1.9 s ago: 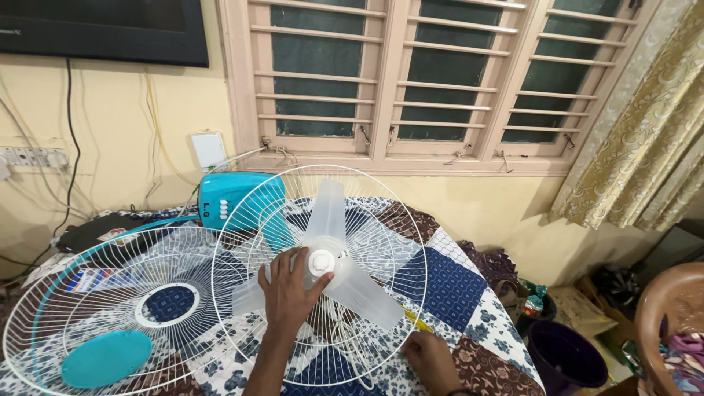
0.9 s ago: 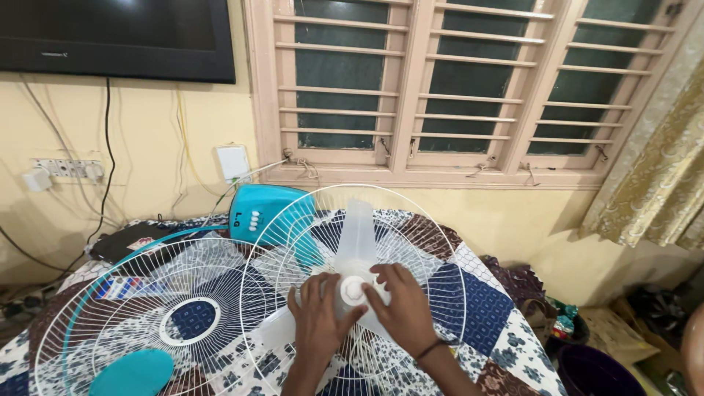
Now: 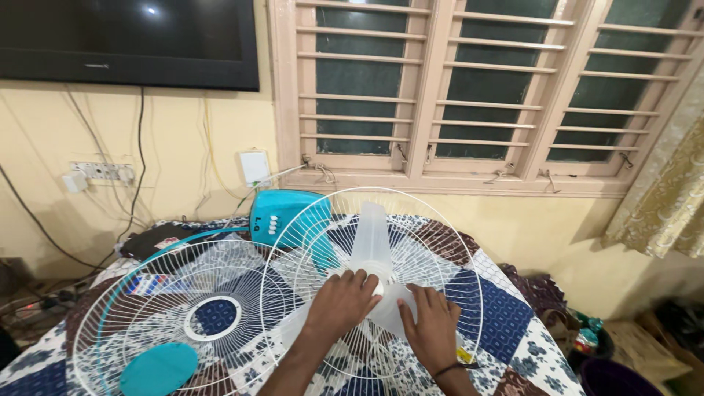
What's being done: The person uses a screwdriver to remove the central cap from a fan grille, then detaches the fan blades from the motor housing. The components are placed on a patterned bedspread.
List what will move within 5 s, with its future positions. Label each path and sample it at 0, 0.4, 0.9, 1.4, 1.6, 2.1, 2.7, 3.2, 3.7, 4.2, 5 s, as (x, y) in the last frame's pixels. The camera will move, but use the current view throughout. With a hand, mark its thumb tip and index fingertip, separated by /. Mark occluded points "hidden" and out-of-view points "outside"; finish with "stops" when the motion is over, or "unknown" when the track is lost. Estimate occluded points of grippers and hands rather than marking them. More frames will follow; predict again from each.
left hand: (380, 295)/(367, 282) (384, 298)/(357, 289) (385, 290)/(360, 297) (382, 306)/(371, 278) (383, 307)/(373, 283) (388, 293)/(364, 288) (386, 291)/(353, 293) (369, 317)/(383, 305) (366, 310)/(382, 300) (371, 311)/(381, 292) (354, 309)/(371, 286)

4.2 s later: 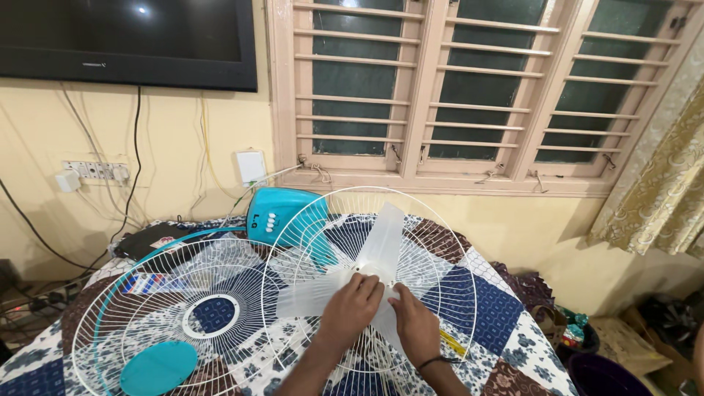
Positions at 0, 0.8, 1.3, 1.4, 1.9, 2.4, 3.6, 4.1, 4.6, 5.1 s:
left hand: (368, 303)/(378, 284) (352, 301)/(368, 278) (362, 292)/(367, 274) (363, 292)/(364, 271) (378, 291)/(361, 280) (379, 278)/(359, 294) (372, 294)/(364, 281) (378, 280)/(358, 284) (372, 298)/(353, 273) (376, 296)/(361, 280)
right hand: (390, 299)/(396, 286) (397, 304)/(408, 282) (387, 305)/(383, 275) (388, 305)/(385, 276) (385, 311)/(390, 281) stops

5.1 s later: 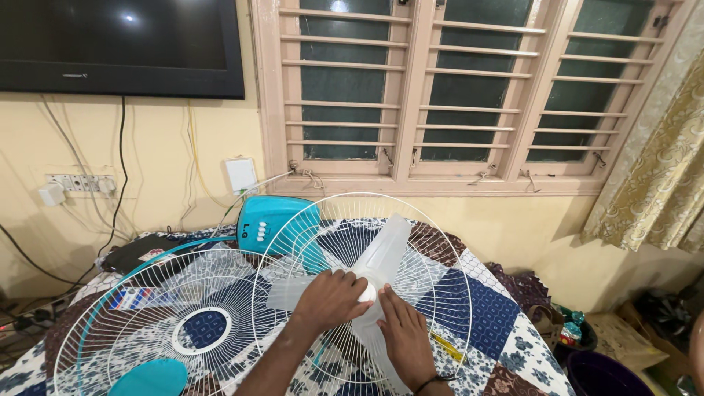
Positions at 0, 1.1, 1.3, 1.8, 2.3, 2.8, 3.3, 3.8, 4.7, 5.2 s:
left hand: (370, 306)/(354, 290) (344, 305)/(354, 282) (352, 297)/(344, 276) (369, 282)/(350, 301) (372, 298)/(351, 289) (329, 293)/(316, 272) (323, 303)/(314, 278) (323, 306)/(308, 281) (322, 300)/(318, 276) (320, 302)/(316, 279)
right hand: (379, 323)/(383, 293) (379, 323)/(383, 293) (379, 324)/(382, 293) (379, 321)/(382, 290) (379, 322)/(381, 291) (385, 309)/(354, 293) (355, 302)/(351, 292) (363, 302)/(365, 286) (366, 315)/(350, 302) (355, 304)/(351, 291)

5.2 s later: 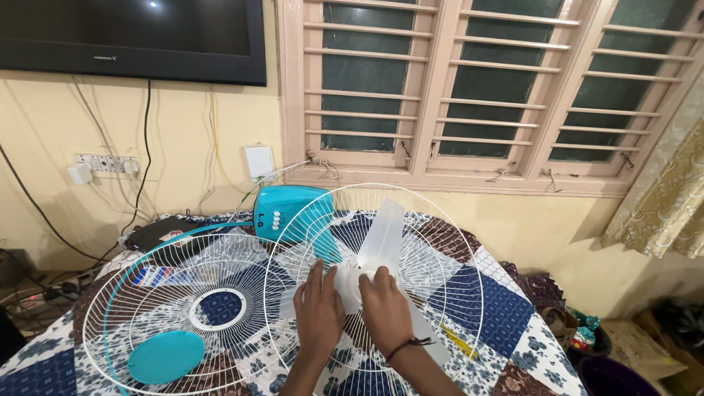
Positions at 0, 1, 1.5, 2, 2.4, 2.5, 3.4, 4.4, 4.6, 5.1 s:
left hand: (333, 291)/(330, 268) (333, 297)/(338, 274) (345, 291)/(348, 268) (342, 293)/(346, 268) (341, 295)/(345, 270) (341, 295)/(345, 270) (387, 275)/(364, 279) (358, 272)/(350, 273) (378, 271)/(365, 301) (385, 296)/(367, 282)
right hand: (368, 295)/(364, 281) (383, 303)/(361, 287) (385, 298)/(368, 280) (369, 292)/(370, 277) (366, 287)/(374, 277) (366, 287)/(375, 279) (415, 308)/(419, 307) (413, 309)/(419, 311) stops

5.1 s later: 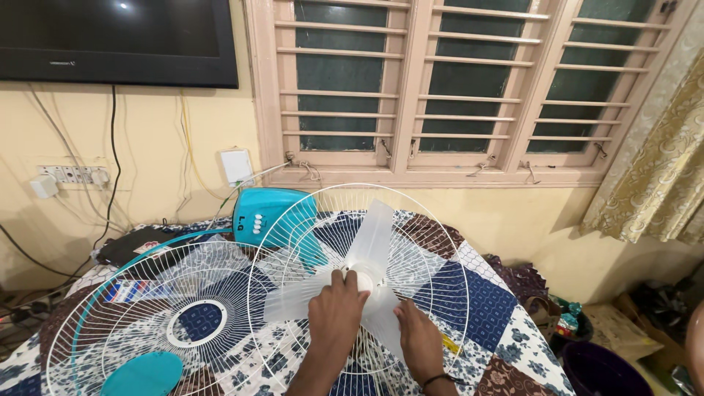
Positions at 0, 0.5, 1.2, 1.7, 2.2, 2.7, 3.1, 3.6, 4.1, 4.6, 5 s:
left hand: (367, 295)/(349, 283) (357, 300)/(343, 270) (363, 312)/(332, 276) (358, 312)/(333, 275) (340, 309)/(325, 276) (307, 284)/(297, 266) (306, 293)/(297, 274) (339, 285)/(335, 273) (365, 292)/(358, 277) (355, 297)/(344, 275) (354, 264)/(347, 278)
right hand: (397, 310)/(402, 311) (394, 311)/(399, 311) (367, 305)/(347, 288) (344, 290)/(362, 284) (377, 301)/(377, 274) (366, 305)/(344, 292) (353, 295)/(350, 280) (369, 294)/(373, 273) (398, 289)/(397, 272) (398, 297)/(399, 276) (401, 314)/(409, 294)

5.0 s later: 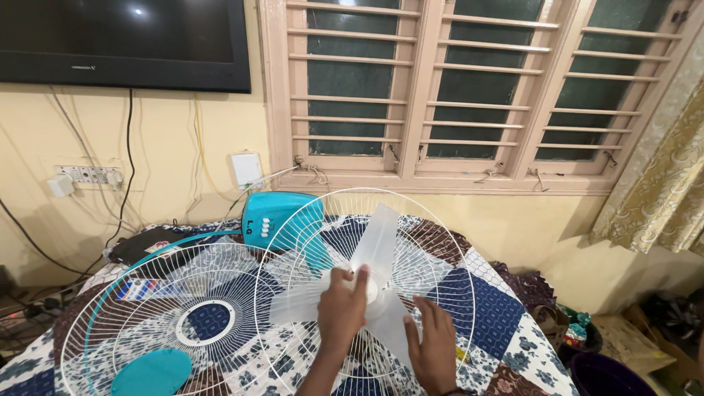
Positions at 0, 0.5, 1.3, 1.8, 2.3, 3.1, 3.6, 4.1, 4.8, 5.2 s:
white round fan hub cap: (367, 290) (370, 287) (361, 289) (360, 289) (360, 287) (364, 291) (362, 285) (364, 287) (347, 369) outside
left hand: (360, 268)/(353, 282) (371, 298)/(372, 288) (321, 317)/(322, 301) (308, 312)/(311, 301) (337, 300)/(338, 289) (330, 300)/(329, 283) (324, 303)/(323, 288) (337, 296)/(336, 280) (340, 312)/(337, 307) outside/(341, 388)
right hand: (407, 318)/(415, 299) (381, 314)/(381, 277) (376, 309)/(347, 296) (361, 299)/(354, 284) (353, 290)/(370, 291) (376, 316)/(352, 304) (354, 295)/(365, 283) (358, 289)/(378, 281) (352, 388)/(350, 379) (348, 386)/(349, 373)

